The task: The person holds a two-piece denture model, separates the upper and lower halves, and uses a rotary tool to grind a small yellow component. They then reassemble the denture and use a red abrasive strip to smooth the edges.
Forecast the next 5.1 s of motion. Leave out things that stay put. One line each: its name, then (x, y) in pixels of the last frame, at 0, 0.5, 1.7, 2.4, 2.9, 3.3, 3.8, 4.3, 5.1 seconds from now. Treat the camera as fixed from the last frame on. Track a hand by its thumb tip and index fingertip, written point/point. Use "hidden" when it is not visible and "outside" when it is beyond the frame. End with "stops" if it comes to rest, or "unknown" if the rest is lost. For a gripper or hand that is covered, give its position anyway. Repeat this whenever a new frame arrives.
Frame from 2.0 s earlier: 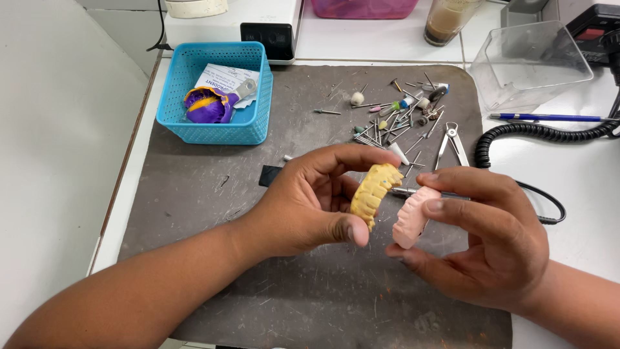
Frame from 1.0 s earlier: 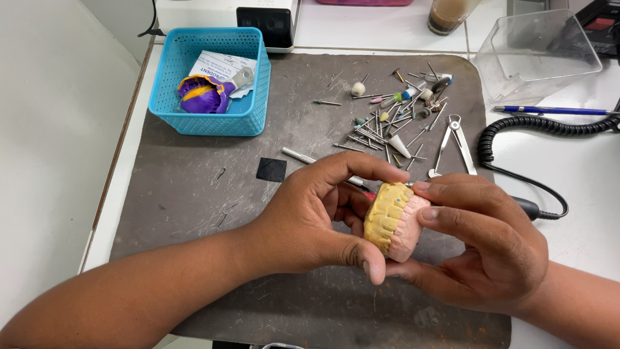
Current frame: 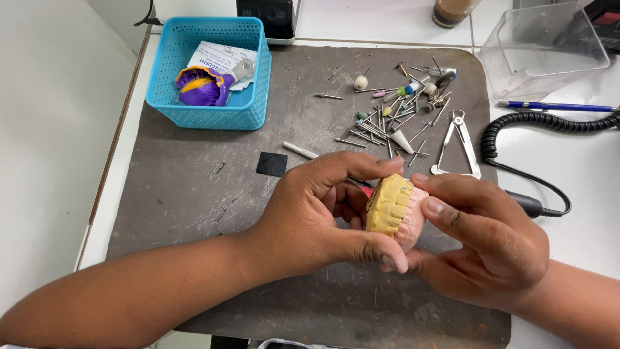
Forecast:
yellow dental cast: (387, 204) (389, 205) (385, 215) (389, 223) (397, 215) (398, 218) (399, 221) (397, 232) (385, 236)
pink dental cast: (412, 219) (413, 222) (392, 238) (398, 246) (402, 247) (403, 248) (403, 248) (396, 258) (388, 260)
left hand: (390, 262)/(400, 171) (387, 266)/(399, 176) (398, 264)/(398, 174) (401, 267)/(413, 194) (374, 229)/(414, 192) (373, 234)/(414, 195) (377, 236)/(415, 200) (405, 287)/(415, 203) (392, 299)/(421, 227)
right hand: (394, 258)/(427, 196) (398, 263)/(437, 202) (410, 236)/(438, 205) (405, 243)/(427, 214) (408, 235)/(432, 210) (409, 232)/(428, 205) (408, 240)/(431, 212) (407, 251)/(426, 223) (409, 274)/(447, 203)

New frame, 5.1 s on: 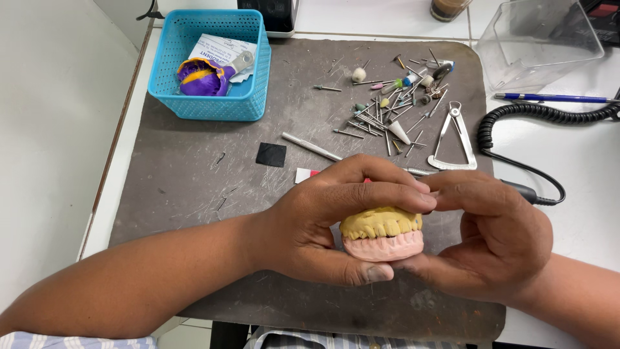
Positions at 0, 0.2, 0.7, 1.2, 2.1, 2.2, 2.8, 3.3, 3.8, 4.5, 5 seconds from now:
yellow dental cast: (381, 222) (388, 204) (399, 197) (401, 207) (405, 197) (405, 197) (390, 236) (374, 209) (382, 208) (375, 211) (435, 215)
pink dental cast: (384, 247) (388, 232) (397, 224) (395, 229) (400, 221) (401, 222) (379, 206) (366, 185) (374, 182) (364, 191) (432, 192)
left hand: (387, 283)/(416, 212) (387, 268)/(416, 193) (388, 255)/(411, 185) (377, 239)/(410, 189) (390, 250)/(399, 183) (389, 252)/(401, 186) (357, 190)/(377, 200) (347, 160)/(376, 192) (353, 154)/(380, 190) (355, 164)/(371, 198) (441, 234)/(467, 181)
right hand: (405, 262)/(442, 192) (414, 263)/(444, 187) (405, 254)/(436, 194) (401, 252)/(431, 187) (398, 249)/(428, 184) (402, 253)/(428, 191) (419, 256)/(397, 197) (399, 209)/(390, 168) (400, 207)/(397, 163) (381, 218)/(372, 171) (425, 210)/(448, 159)

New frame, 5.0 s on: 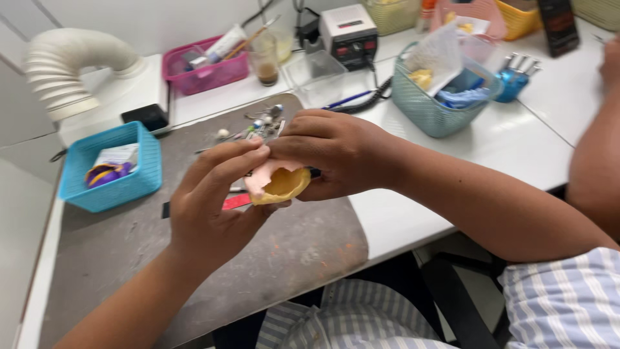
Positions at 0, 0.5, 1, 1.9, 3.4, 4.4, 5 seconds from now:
yellow dental cast: (282, 187) (321, 123) (295, 134) (296, 155) (456, 55) hidden hidden
pink dental cast: (270, 173) (310, 106) (277, 122) (281, 143) (463, 29) hidden hidden
black and silver rotary handpiece: (308, 174) (308, 174) (308, 174) (308, 174) hidden (310, 163) (264, 120)
left hand: (292, 197)/(263, 150) (324, 135)/(301, 94) (305, 147)/(279, 107) (290, 155)/(276, 128) (434, 89)/outside (256, 182)/(252, 157) (236, 119)/(181, 93)
right hand: (291, 193)/(269, 149) (313, 125)/(293, 84) (282, 133)/(255, 104) (268, 165)/(248, 127) (269, 230)/(237, 226) (334, 181)/(323, 154) (269, 99)/(260, 87)

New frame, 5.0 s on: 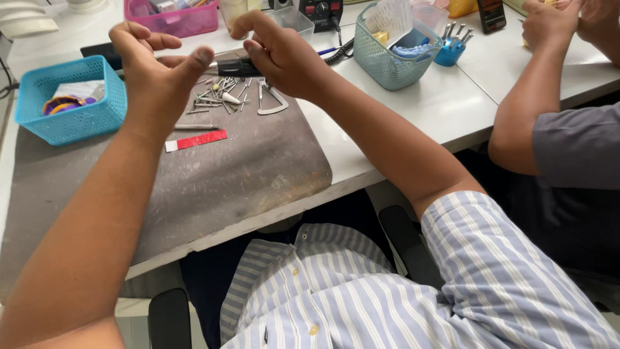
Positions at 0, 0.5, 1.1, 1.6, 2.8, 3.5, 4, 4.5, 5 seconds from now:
black and silver rotary handpiece: (235, 68) (193, 66) (200, 75) (207, 94) (200, 86) stops
left hand: (208, 59)/(150, 31) (213, 42)/(229, 56) (199, 35)/(230, 45) (226, 85)/(251, 89) (222, 67)/(236, 54) (225, 53)/(241, 60) (217, 50)/(234, 60) (220, 52)/(236, 62) (222, 52)/(237, 63)
right hand: (242, 41)/(233, 28) (218, 73)/(218, 58) (221, 91)/(226, 76) (220, 135)/(241, 132) (221, 103)/(227, 97) (222, 101)/(226, 90) (215, 100)/(228, 93) (216, 103)/(227, 101) (217, 103)/(225, 101)

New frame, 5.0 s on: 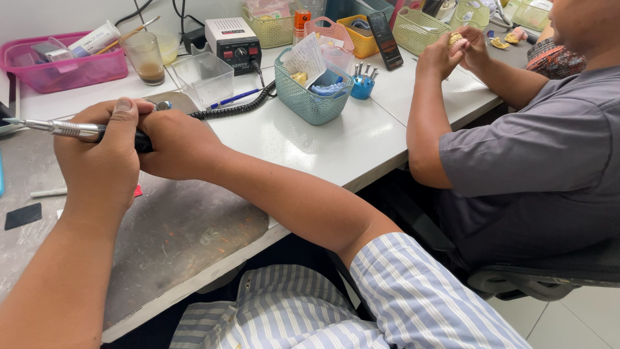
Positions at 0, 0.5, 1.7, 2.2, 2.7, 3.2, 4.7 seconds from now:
black and silver rotary handpiece: (105, 134) (103, 137) (106, 135) (97, 135) (95, 130) (161, 93) (158, 142)
left hand: (129, 101)/(149, 111) (139, 120)/(162, 123) (134, 112)/(142, 94) (104, 95)/(121, 89) (108, 94)/(126, 89) (149, 90)/(148, 77) (199, 141)/(213, 140)
right hand: (131, 155)/(141, 151) (134, 179)/(126, 161) (126, 147)/(125, 129) (116, 140)/(123, 119) (121, 151)/(119, 127) (150, 106)/(160, 102) (176, 181)/(187, 172)

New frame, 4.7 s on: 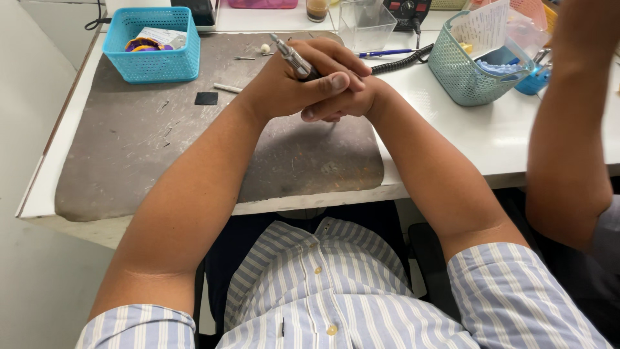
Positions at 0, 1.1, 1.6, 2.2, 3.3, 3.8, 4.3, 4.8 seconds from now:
black and silver rotary handpiece: (309, 72) (328, 28) (329, 28) (322, 32) stops
left hand: (347, 81)/(357, 84) outside/(290, 1) outside outside outside/(279, 0) outside outside outside/(274, 0)
right hand: (304, 113)/(315, 109) (315, 39)/(337, 52) (316, 39)/(338, 52) (310, 43)/(331, 53) (305, 44)/(328, 58) stops

